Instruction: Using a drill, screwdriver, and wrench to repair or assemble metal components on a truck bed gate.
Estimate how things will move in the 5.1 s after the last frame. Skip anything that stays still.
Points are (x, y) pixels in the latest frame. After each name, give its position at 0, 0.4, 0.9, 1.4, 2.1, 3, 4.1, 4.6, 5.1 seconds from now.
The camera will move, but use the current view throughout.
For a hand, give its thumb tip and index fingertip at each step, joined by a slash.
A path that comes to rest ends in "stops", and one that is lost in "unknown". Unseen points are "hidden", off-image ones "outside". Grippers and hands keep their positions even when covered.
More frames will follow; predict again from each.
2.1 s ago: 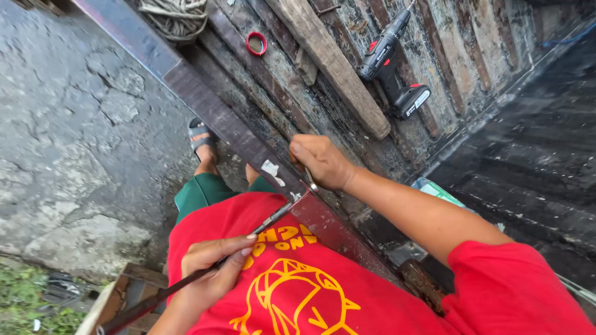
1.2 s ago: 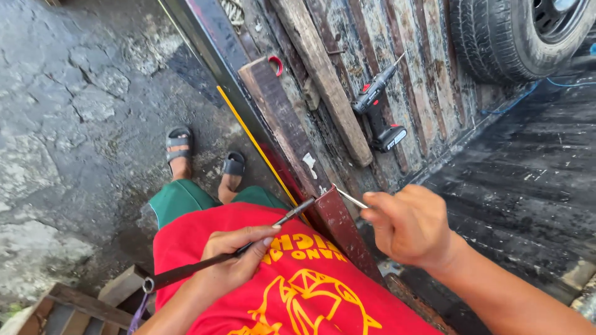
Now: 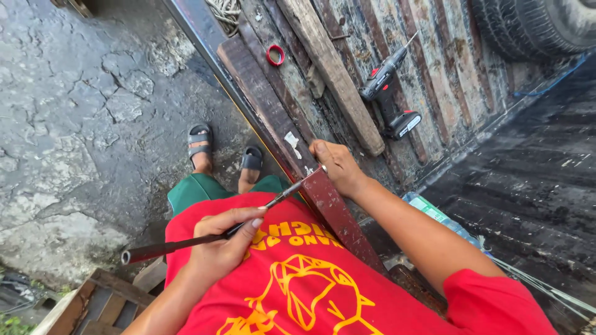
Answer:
dark Y-shaped socket wrench: (224, 235) (233, 238) (225, 255) (206, 254) (193, 269) (211, 268) (229, 265) stops
small silver wrench: (319, 161) (348, 151) (404, 130) (382, 62) (341, 159) (333, 174) (353, 165) (348, 169) (348, 169)
left hand: (258, 221)/(262, 211) (265, 225)/(271, 213) (252, 236)/(269, 225) (244, 235)/(245, 205) (218, 254)/(212, 225) (239, 255)/(233, 228) (264, 237)/(270, 214) stops
right hand: (320, 143)/(316, 158) (328, 164)/(317, 166) (418, 143)/(415, 170) (392, 73)/(383, 88) (351, 150)/(341, 166) (347, 178)/(331, 176) (359, 171)/(345, 156) (354, 174)/(344, 162) (351, 177)/(341, 165)

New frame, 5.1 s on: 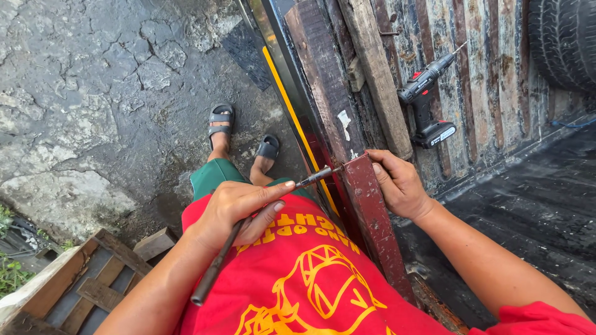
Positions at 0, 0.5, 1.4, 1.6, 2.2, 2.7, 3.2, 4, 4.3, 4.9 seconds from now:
dark Y-shaped socket wrench: (242, 221) (246, 221) (257, 216) (256, 219) (264, 222) (268, 225) (260, 223) (253, 218) (253, 214) (247, 219)
small silver wrench: (372, 158) hidden hidden (353, 159) (350, 161) (355, 164) (350, 173) (402, 176) (398, 181) (346, 159)
left hand: (279, 204)/(291, 184) (281, 206)/(292, 184) (285, 200)/(305, 177) (284, 204)/(300, 180) (289, 208)/(303, 187) (294, 212)/(308, 190) (283, 194)/(299, 181) (282, 206)/(303, 181) (282, 201)/(304, 177) (273, 203)/(286, 185)
right hand: (373, 166)/(365, 154) (368, 167)/(359, 158) (365, 165)/(355, 155) (362, 163)/(349, 151) (358, 153)/(350, 161) (361, 164)/(357, 159) (358, 175)/(356, 185) (402, 193)/(404, 215) (407, 182)/(393, 188) (356, 141)/(347, 163)

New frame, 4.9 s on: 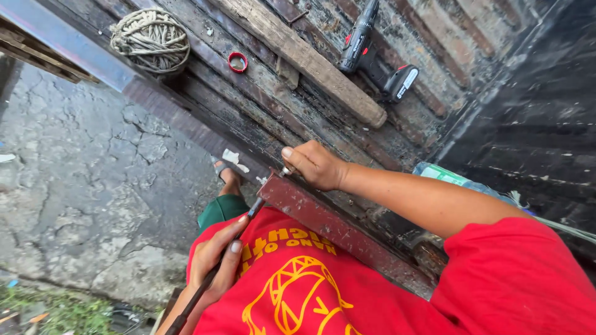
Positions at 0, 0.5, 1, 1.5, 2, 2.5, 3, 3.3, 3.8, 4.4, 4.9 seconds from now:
dark Y-shaped socket wrench: (214, 270) (216, 270) (217, 270) (224, 259) (246, 268) (229, 257) (229, 264) stops
small silver wrench: (290, 169) (293, 172) (298, 174) (318, 175) (324, 177) (318, 139) (334, 149) (358, 152) (321, 124) (337, 154) (314, 153)
left hand: (236, 243)/(242, 221) (240, 243)/(247, 224) (244, 242)/(253, 224) (255, 238)/(263, 224) (264, 266)/(280, 237) (258, 233)/(263, 202) (254, 232)/(258, 209) (260, 231)/(264, 209) (260, 233)/(266, 212) (261, 234)/(268, 214) (258, 234)/(262, 214)
right hand: (287, 150)/(297, 170) (288, 149)/(292, 164) (295, 153)/(300, 168) (315, 169)/(325, 180) (334, 186)/(345, 186) (333, 163)/(318, 139) (350, 154)/(342, 139) (355, 166)/(344, 161) (289, 124)/(315, 141) (308, 144)/(325, 154) (288, 145)/(309, 159)

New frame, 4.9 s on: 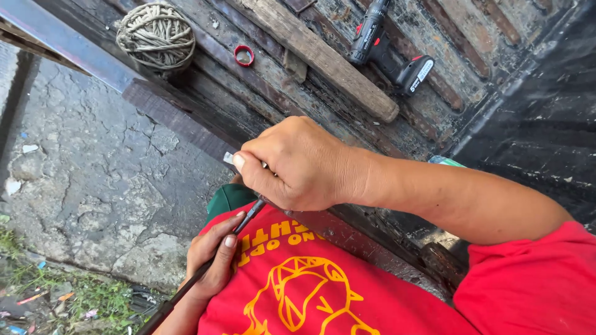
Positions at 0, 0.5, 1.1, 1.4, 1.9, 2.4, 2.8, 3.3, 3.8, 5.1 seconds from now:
small silver wrench: (267, 167) hidden hidden hidden (291, 150) (305, 147) (297, 146) (337, 160) hidden hidden
left hand: (233, 236)/(239, 215) (237, 238)/(245, 216) (241, 238)/(248, 217) (242, 238)/(248, 219) (237, 241)/(243, 219) (239, 234)/(247, 215) (235, 234)/(245, 213) (228, 248)/(233, 226) (232, 247)/(240, 226) (234, 249)/(240, 229)
right hand: (237, 162)/(264, 173) (212, 156)/(225, 162) (212, 93)/(206, 106) (202, 72)/(190, 66) (236, 122)/(231, 113) (250, 124)/(259, 119) (260, 124)/(257, 128) (312, 143)/(295, 132) (264, 160)/(244, 155) (228, 189)/(243, 201)

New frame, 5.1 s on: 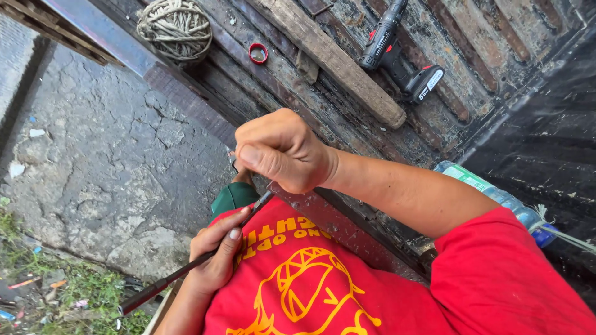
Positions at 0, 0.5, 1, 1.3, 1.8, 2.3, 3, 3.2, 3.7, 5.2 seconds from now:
dark Y-shaped socket wrench: (206, 256) (210, 255) (207, 260) (197, 260) (193, 258) (158, 297) (84, 298) (80, 280) (93, 278) (166, 294)
small silver wrench: hidden hidden (290, 153) (286, 148) (285, 132) (284, 109) (297, 249) (281, 251) (302, 288) (337, 62)
left hand: (238, 230)/(245, 211) (240, 233)/(251, 224) (241, 238)/(252, 225) (231, 236)/(242, 224) (218, 240)/(227, 217) (187, 275)/(171, 242) (127, 284)/(117, 241) (119, 275)/(118, 230) (132, 278)/(139, 235) (204, 287)/(207, 247)
right hand: (244, 152)/(255, 168) (227, 113)/(210, 99) (237, 104)/(218, 92) (233, 111)/(221, 103) (242, 102)/(234, 98) (267, 127)/(269, 128) (270, 242)/(270, 233) (304, 223)/(289, 214) (276, 269)/(294, 267) (349, 49)/(349, 64)

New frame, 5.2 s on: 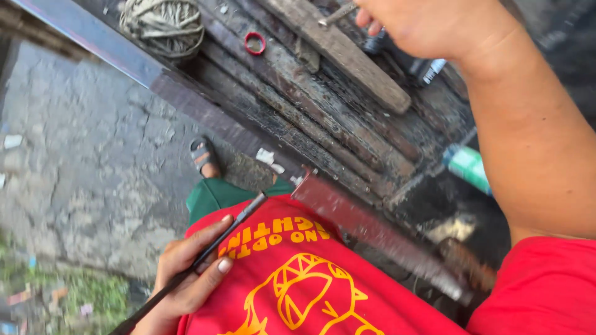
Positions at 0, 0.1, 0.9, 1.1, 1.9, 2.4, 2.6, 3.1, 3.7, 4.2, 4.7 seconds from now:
dark Y-shaped socket wrench: (189, 270) (204, 277) (214, 283) (212, 284) (224, 282) (229, 270) (227, 268) (230, 266) (233, 263) (256, 261) (255, 254)
small silver wrench: (346, 10) (313, 4) (329, 126) (332, 146) (326, 150) (326, 152) (324, 152) (316, 156) (315, 159) (334, 152) (354, 144)
left hand: (227, 262)/(225, 221) (240, 265)/(235, 225) (241, 278)/(226, 240) (241, 279)/(226, 241) (251, 273)/(236, 231) (265, 249)/(255, 207) (263, 244)/(252, 205) (257, 239)/(256, 205) (259, 237)/(256, 204) (276, 252)/(278, 201) (274, 237)/(272, 194)
right hand: outside/(358, 12) outside/(350, 15) (344, 138)/(316, 140) (343, 153)/(312, 149) (339, 156)/(316, 138) (343, 162)/(315, 140) (343, 167)/(311, 137) (339, 174)/(306, 142) (346, 181)/(307, 142) (361, 177)/(331, 139) (367, 162)/(350, 134)

